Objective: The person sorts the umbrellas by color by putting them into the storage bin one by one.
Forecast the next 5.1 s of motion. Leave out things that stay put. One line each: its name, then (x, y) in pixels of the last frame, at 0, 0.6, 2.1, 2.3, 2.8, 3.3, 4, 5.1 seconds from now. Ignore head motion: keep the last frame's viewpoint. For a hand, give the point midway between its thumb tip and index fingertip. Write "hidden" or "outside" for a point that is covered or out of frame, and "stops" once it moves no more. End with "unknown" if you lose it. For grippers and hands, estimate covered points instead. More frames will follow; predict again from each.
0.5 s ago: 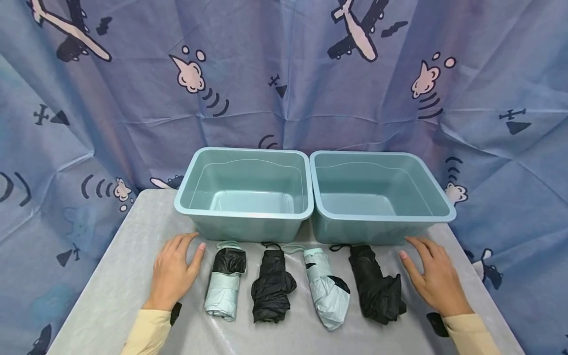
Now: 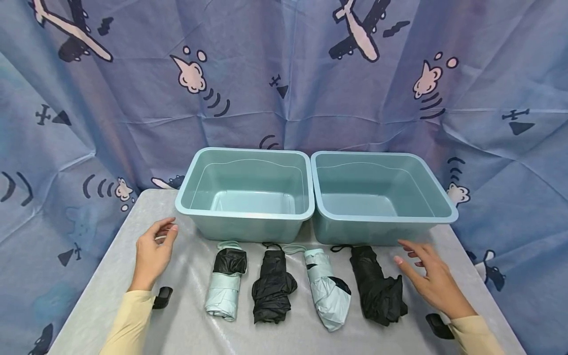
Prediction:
black folded umbrella: (378, 287) (378, 287) (377, 286) (382, 288) (357, 257) (286, 193) (237, 177) (215, 188)
left hand: (187, 221) (197, 175) stops
right hand: (404, 248) (395, 259) (374, 272) (379, 273) (357, 243) (287, 183) (238, 165) (215, 178)

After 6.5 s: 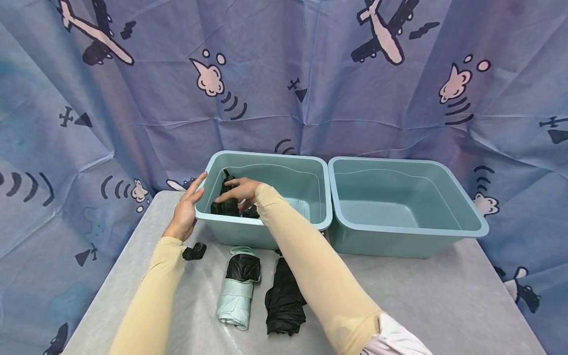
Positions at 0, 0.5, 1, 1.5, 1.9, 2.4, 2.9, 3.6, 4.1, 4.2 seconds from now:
right hand: (230, 191) (231, 192) (231, 183) (246, 186) (279, 206) (317, 246) (350, 266) (347, 293) (331, 298) (331, 298)

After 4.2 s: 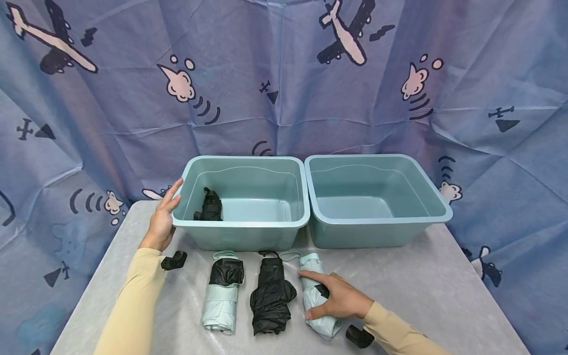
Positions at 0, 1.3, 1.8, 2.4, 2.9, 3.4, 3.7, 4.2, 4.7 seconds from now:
light blue folded umbrella: (319, 295) (344, 274) (355, 211) (344, 185) (336, 190) (330, 196) (329, 199) (326, 201) (324, 204)
right hand: (312, 292) (340, 266) (352, 206) (341, 180) (332, 187) (323, 195) (324, 195) (325, 198) (326, 200)

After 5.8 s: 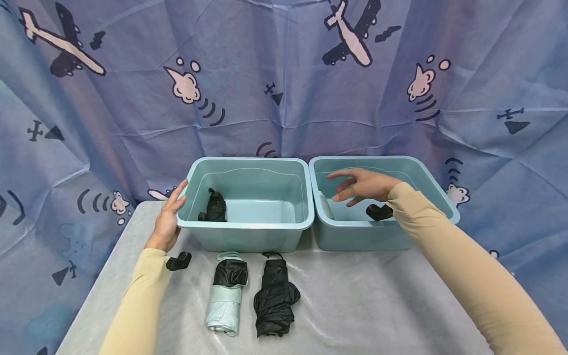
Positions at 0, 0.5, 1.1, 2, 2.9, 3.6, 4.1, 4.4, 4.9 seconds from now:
black folded umbrella: (276, 298) (276, 298) (276, 298) (275, 298) (270, 301) (276, 300) (278, 297) (276, 289) (271, 254)
right hand: (339, 189) (347, 199) (320, 255) (275, 282) (270, 288) (273, 285) (273, 282) (269, 275) (263, 241)

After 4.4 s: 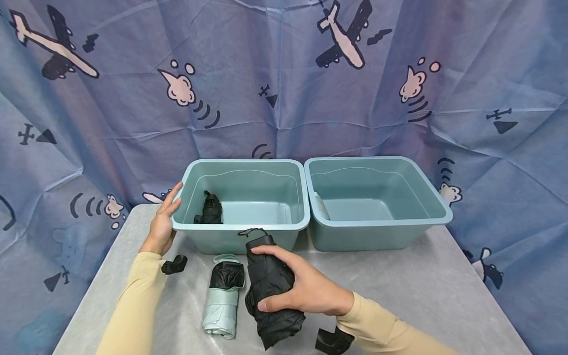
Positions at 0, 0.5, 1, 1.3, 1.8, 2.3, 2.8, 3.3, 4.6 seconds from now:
black folded umbrella: (272, 290) (267, 254) (262, 221) (260, 202) (252, 187) (244, 186) (239, 190) (233, 198) (230, 206)
right hand: (265, 276) (258, 241) (256, 208) (255, 189) (249, 174) (241, 175) (237, 180) (229, 188) (227, 200)

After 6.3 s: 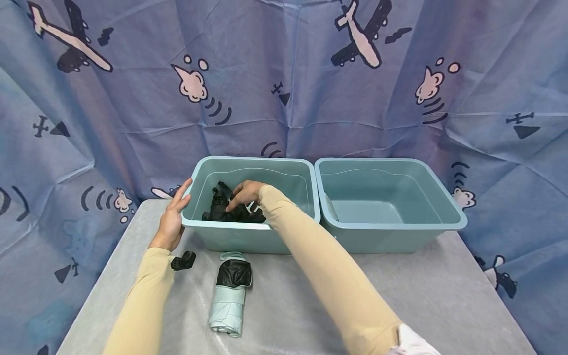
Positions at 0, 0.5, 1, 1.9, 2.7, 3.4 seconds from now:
right hand: (240, 200) (235, 195) (236, 209) (258, 275) (245, 287) (230, 284)

